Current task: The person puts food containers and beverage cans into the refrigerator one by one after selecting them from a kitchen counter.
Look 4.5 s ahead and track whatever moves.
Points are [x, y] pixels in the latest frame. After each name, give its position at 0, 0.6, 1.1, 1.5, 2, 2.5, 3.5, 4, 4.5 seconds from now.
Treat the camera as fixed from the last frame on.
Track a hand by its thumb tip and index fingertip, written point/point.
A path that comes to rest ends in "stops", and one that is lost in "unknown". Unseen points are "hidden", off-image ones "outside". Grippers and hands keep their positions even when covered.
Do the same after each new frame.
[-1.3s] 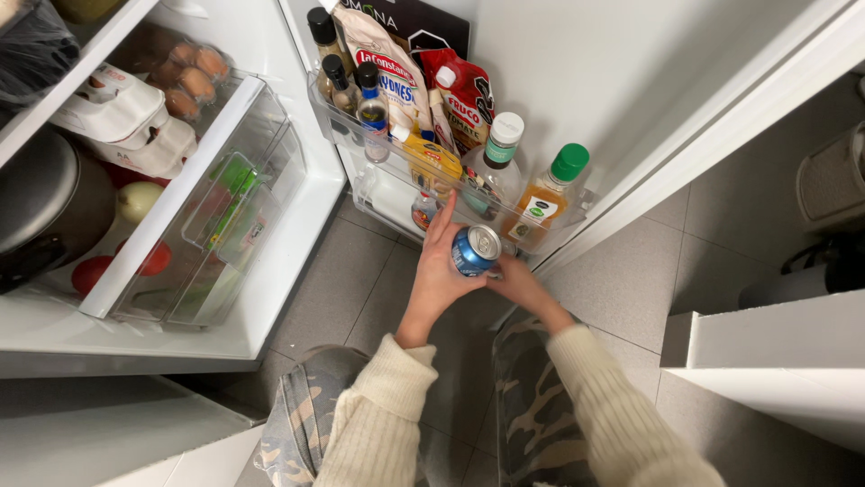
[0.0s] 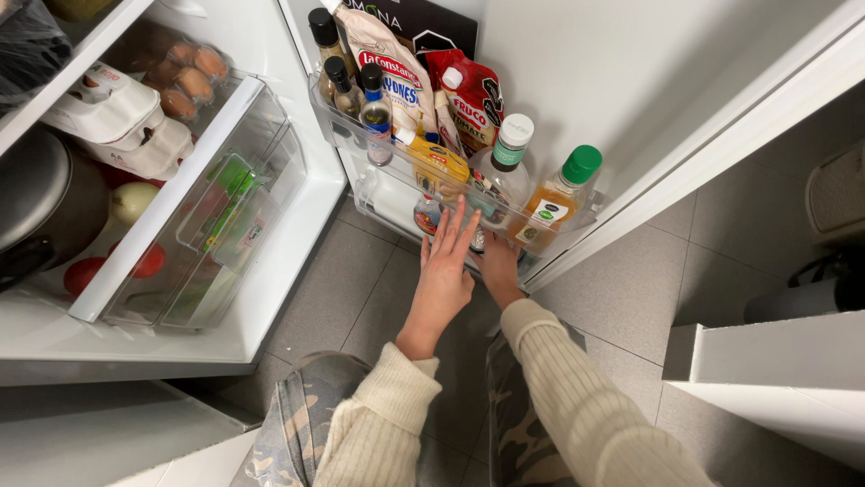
blue beverage can: [480, 243] hidden hidden hidden [466, 202] hidden hidden hidden hidden
refrigerator door with shelves: [574, 95] [574, 95] [574, 95] [574, 95] [574, 95] [574, 95] outside outside outside
left hand: [463, 276]/[479, 213] [458, 279]/[474, 212] [450, 275]/[470, 212] [450, 250]/[463, 190] [390, 278]/[377, 250] [274, 356]/[237, 258] unknown
right hand: [472, 249]/[486, 217] [464, 256]/[477, 223] [471, 251]/[477, 225] [437, 266]/[443, 243] [401, 305]/[407, 298] [649, 322]/[620, 313] unknown

